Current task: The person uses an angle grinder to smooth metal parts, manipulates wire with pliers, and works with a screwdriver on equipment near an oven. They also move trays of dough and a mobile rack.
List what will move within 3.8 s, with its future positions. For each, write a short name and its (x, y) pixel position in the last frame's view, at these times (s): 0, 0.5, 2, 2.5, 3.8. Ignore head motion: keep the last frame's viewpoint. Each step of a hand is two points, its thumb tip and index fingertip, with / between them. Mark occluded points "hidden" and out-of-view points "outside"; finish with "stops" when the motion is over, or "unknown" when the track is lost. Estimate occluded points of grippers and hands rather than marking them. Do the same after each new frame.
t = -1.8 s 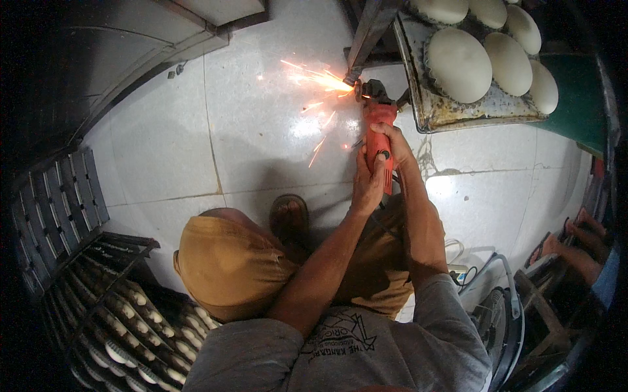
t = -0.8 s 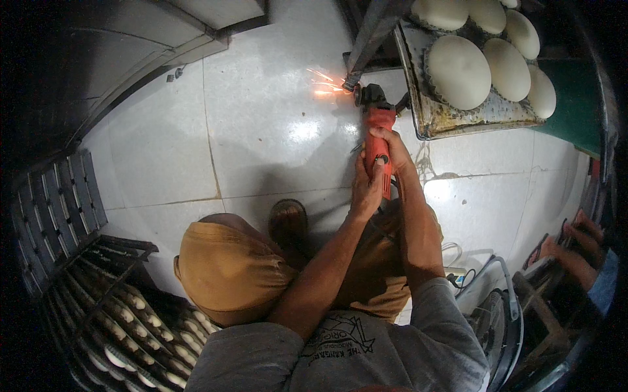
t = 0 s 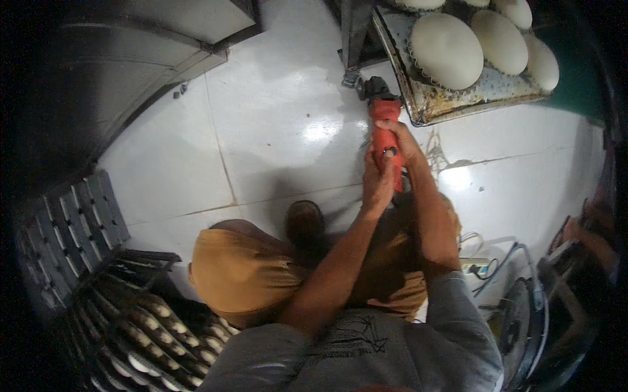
left hand: (389, 151)/(373, 143) (388, 149)/(372, 144) (392, 155)/(388, 155) (383, 149)/(386, 147) (377, 146)/(380, 142)
right hand: (380, 121)/(375, 127) (380, 119)/(374, 126) (385, 124)/(376, 131) (371, 118)/(365, 121) (369, 115)/(362, 118)

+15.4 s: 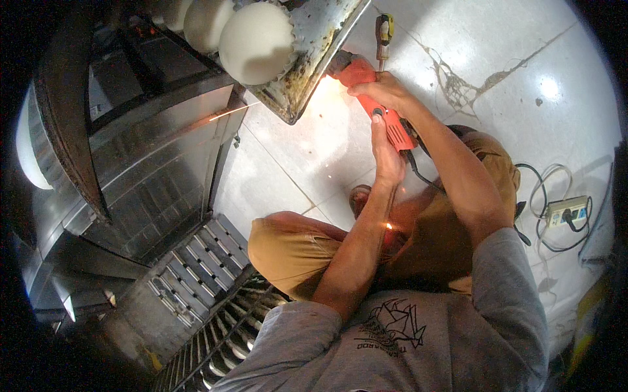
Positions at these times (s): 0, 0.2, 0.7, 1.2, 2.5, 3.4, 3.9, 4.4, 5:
red angle grinder: (373, 99) (373, 100) (383, 98) (378, 101) (402, 93) (498, 170) (509, 131) (518, 94) (553, 104)
left hand: (373, 116)/(392, 106) (371, 117)/(390, 106) (385, 116)/(396, 104) (379, 122)/(391, 111) (423, 118)/(397, 100) (489, 197)/(492, 162) (502, 178)/(481, 120) (525, 156)/(496, 106) (382, 79)/(368, 64)
right hand: (351, 91)/(361, 90) (350, 90)/(361, 90) (363, 87)/(372, 87) (357, 95)/(367, 95) (392, 68)/(390, 79) (537, 111)/(508, 87) (528, 90)/(503, 76) (518, 84)/(508, 88) (551, 108)/(554, 106)

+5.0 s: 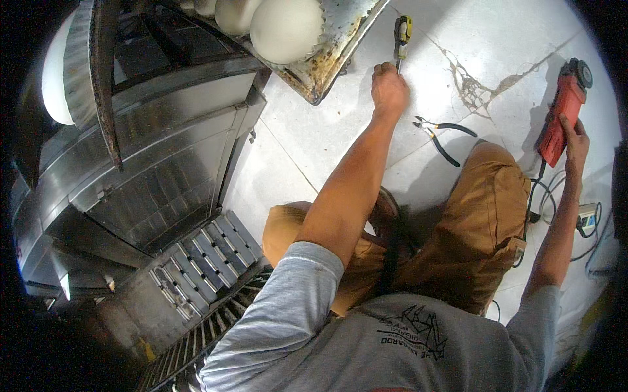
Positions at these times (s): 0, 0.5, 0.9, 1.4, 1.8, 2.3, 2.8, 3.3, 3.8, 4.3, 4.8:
yellow and black screwdriver: (401, 50) (413, 31) (425, 41) (435, 54) (429, 50) (428, 49) (423, 45) (429, 47) (439, 62) (431, 63) (432, 61)
black-handled cutting pliers: (438, 133) (438, 133) (427, 119) (472, 96) (471, 89) (469, 89) (506, 75) (507, 75) (474, 76) (476, 76) (483, 75)
left hand: (401, 80)/(389, 65) (422, 49)/(409, 26) (436, 52)/(427, 35) (448, 61)/(437, 55) (442, 55)/(432, 51) (443, 56)/(432, 50) (436, 51)/(427, 47) (438, 54)/(429, 47) (449, 68)/(442, 59) (441, 69)/(434, 62) (438, 65)/(435, 58)
right hand: (563, 114)/(566, 114) (441, 156)/(449, 118) (437, 137)/(442, 119) (462, 100)/(466, 91) (464, 101)/(470, 86) (461, 99)/(469, 85) (489, 84)/(491, 74) (472, 81)/(477, 73) (460, 89)/(467, 88) stops

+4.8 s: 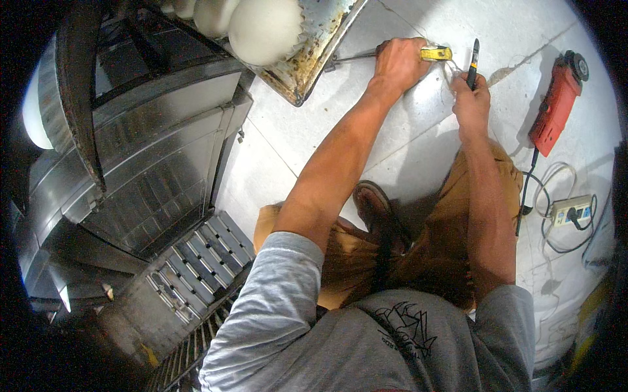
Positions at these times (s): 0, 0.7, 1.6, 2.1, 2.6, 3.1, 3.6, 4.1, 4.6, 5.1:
yellow and black screwdriver: (419, 54) (414, 50) (361, 125) (376, 157) stops
black-handled cutting pliers: (473, 68) (472, 68) (426, 92) (432, 99) (438, 99) stops
small dark caster wheel piece: (330, 65) (330, 65) (330, 65) (330, 65) (330, 65) (330, 65) (330, 68) (281, 118) (249, 139) (238, 144)
left hand: (426, 58)/(423, 51) (424, 56)/(420, 48) (383, 124)/(375, 115) (325, 67)/(330, 65) (317, 59)/(318, 53) (322, 52)/(326, 48) (340, 63)/(336, 62) (296, 111)/(288, 110) (260, 132)/(253, 132) (290, 110)/(282, 107)
right hand: (454, 80)/(458, 81) (458, 78)/(462, 77) (428, 112)/(442, 95) (434, 121)/(446, 103) (436, 123)/(447, 99) (433, 124)/(444, 104) (435, 122)/(447, 100) (437, 121)/(447, 99) (441, 119)/(452, 99) (437, 122)/(449, 105)

